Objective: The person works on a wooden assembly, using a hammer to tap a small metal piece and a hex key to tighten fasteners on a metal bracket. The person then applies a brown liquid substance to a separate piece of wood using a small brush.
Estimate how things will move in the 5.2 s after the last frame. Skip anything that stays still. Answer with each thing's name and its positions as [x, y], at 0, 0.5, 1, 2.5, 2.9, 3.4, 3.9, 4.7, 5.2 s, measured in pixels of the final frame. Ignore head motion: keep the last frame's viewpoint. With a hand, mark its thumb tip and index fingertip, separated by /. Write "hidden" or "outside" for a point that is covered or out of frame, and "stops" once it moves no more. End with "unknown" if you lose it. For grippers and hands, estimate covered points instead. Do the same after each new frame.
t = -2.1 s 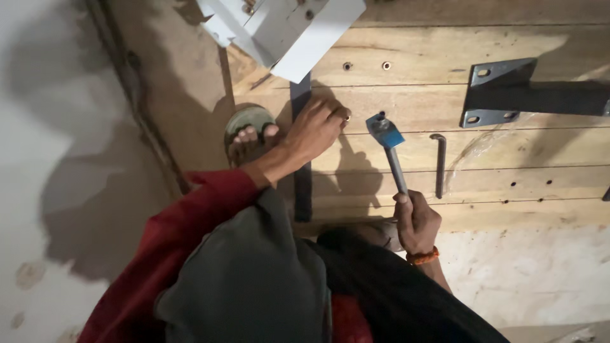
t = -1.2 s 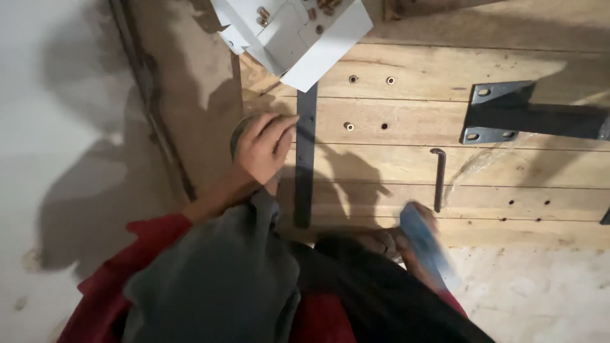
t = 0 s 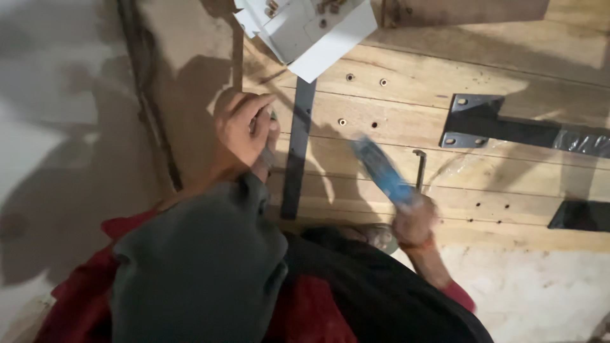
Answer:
blue-headed hammer: [385, 176] [518, 263] [488, 288] [390, 183] [407, 182] [401, 181] [405, 178] [402, 149] [404, 148]
left hand: [263, 110]/[270, 96] [273, 107]/[279, 93] [264, 96]/[268, 78] outside [379, 127]/[382, 115] [387, 117]/[392, 108] [382, 115]/[389, 108] [347, 102]/[352, 87] [339, 98]/[343, 85]
right hand: [404, 203]/[391, 196] [421, 200]/[415, 200] [422, 208]/[419, 200] [398, 211]/[396, 217] [411, 206]/[401, 216] [407, 204]/[397, 215] [411, 203]/[399, 211] [411, 185]/[409, 186] [412, 183]/[410, 178]

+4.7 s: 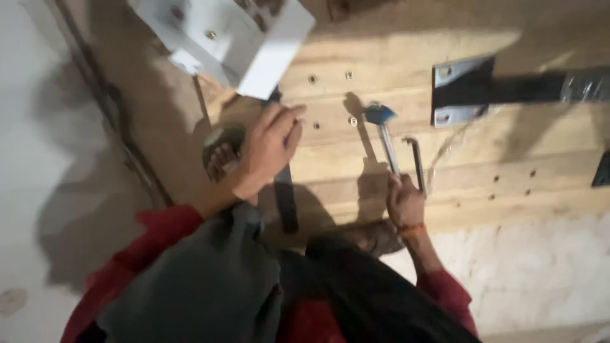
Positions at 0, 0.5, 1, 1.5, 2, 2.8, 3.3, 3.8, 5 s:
blue-headed hammer: [388, 146] [385, 146] [375, 159] [395, 157] [366, 172] [427, 165] [443, 173] [416, 168] [416, 168]
left hand: [301, 122]/[303, 106] [292, 120]/[293, 106] [289, 116]/[291, 100] [293, 116]/[297, 101] [286, 122]/[290, 107] [281, 130]/[283, 115] [293, 132]/[297, 121] [305, 130]/[304, 121] [364, 121]/[373, 109]
right hand: [402, 184]/[401, 184] [403, 182]/[400, 176] [398, 183]/[401, 186] [406, 185]/[408, 189] [389, 194]/[393, 194] [425, 190]/[422, 193] [453, 193]/[459, 189] [405, 171]/[401, 164] [374, 169]/[379, 162]

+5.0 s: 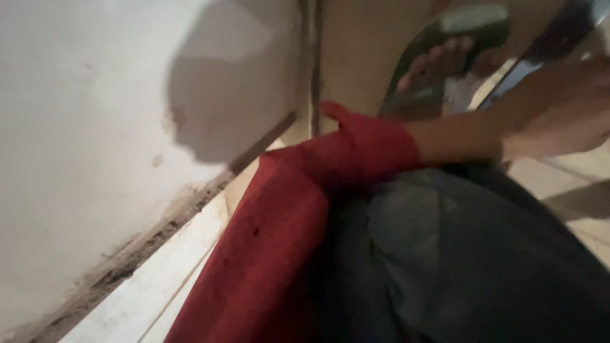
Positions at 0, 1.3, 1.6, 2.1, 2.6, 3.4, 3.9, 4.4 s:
L-shaped hex key: hidden [601, 156] [609, 94] [596, 92] [577, 100] [553, 114] [517, 124] [500, 117]
left hand: outside [493, 0]/outside [478, 176]/[497, 167] [453, 183]/[468, 175] [455, 184]/[469, 176] [485, 155]/[492, 149] [470, 176]/[468, 165] [455, 145]/[449, 134]
right hand: [546, 181]/[558, 175] [609, 170]/outside outside outside/[609, 86] [589, 118]/[595, 105] [537, 145]/[561, 126] [509, 154]/[534, 129] [531, 127]/[526, 109]

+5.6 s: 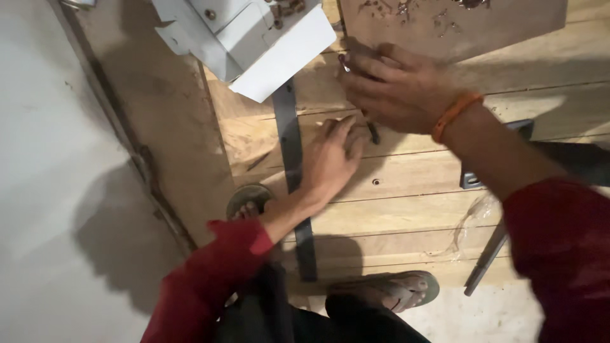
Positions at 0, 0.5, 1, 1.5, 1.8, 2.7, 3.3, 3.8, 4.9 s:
L-shaped hex key: [360, 103] [346, 113] [411, 138] [405, 164] [382, 170] [350, 185] [299, 189] [321, 141] [375, 125]
brass threaded insert: [375, 141] [376, 142] [377, 142] [378, 143] [380, 141] [369, 154] hidden hidden [376, 150]
left hand: [358, 143]/[352, 115] [357, 132]/[340, 101] [397, 146]/[388, 134] [339, 215]/[348, 201] [342, 230]/[345, 219] [330, 221]/[330, 212] [283, 201]/[280, 185] [310, 145]/[308, 128] [324, 127]/[327, 102]
right hand: [367, 96]/[343, 82] [365, 99]/[338, 80] [407, 136]/[424, 125] [410, 171]/[421, 183] [379, 196]/[385, 197] [366, 196]/[352, 183] [310, 192]/[316, 186] [326, 145]/[335, 132] [377, 97]/[367, 77]

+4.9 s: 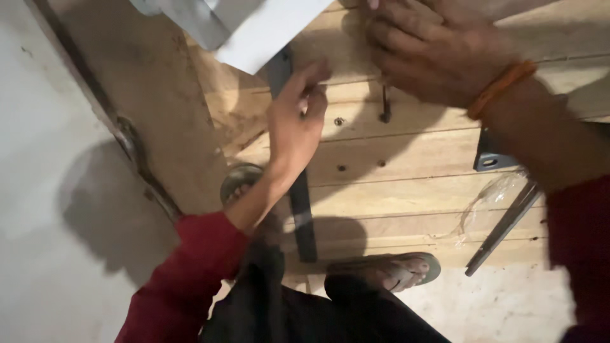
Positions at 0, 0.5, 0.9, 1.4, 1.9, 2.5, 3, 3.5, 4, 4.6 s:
L-shaped hex key: [384, 88] [363, 84] [375, 57] [423, 100] [417, 110] [407, 118] [411, 113] [403, 142] [436, 108] [418, 124]
brass threaded insert: [382, 164] [382, 164] [382, 164] [382, 164] [382, 164] [382, 164] [382, 164] [382, 164] [375, 135] [371, 132]
brass threaded insert: [385, 118] hidden hidden hidden [382, 103] [379, 106] [380, 89] stops
left hand: [324, 91]/[327, 61] [377, 106]/[356, 77] [362, 98]/[365, 64] [404, 110]/[402, 97] [317, 136]/[323, 118] [319, 141]/[324, 124] [312, 141]/[317, 125] [323, 151]/[331, 137] [330, 162]/[340, 150] [331, 178]/[340, 166]
right hand: [387, 51]/[375, 26] [386, 71]/[354, 44] unknown

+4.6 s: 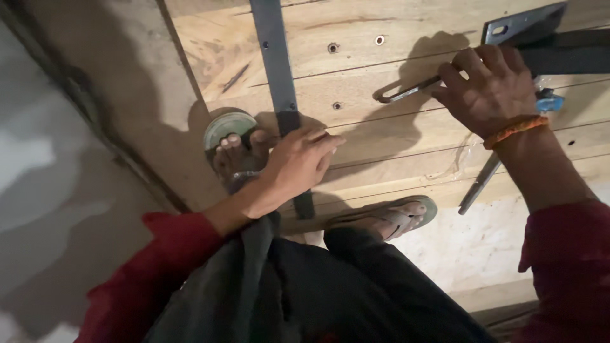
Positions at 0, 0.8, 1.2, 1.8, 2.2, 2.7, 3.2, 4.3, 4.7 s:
L-shaped hex key: [424, 86] [392, 130] [385, 138] [347, 160] [351, 115] [397, 66] [363, 78] [423, 148] [420, 146]
brass threaded insert: [380, 98] [384, 103] [400, 108] hidden hidden hidden [386, 111] [414, 127] [431, 119]
left hand: [331, 152]/[340, 139] [355, 174]/[357, 167] [354, 179]/[353, 168] [331, 184]/[337, 170] [331, 98]/[336, 90] [373, 58]/[389, 39] [338, 101]/[345, 90] [391, 142]/[393, 133] [382, 138]/[386, 130]
right hand: [432, 93]/[440, 76] [396, 148]/[396, 149] [379, 150]/[376, 155] [358, 163]/[354, 159] [355, 130]/[352, 126] [395, 99]/[394, 75] [377, 90]/[349, 53] [425, 150]/[434, 159] [424, 151]/[405, 159]

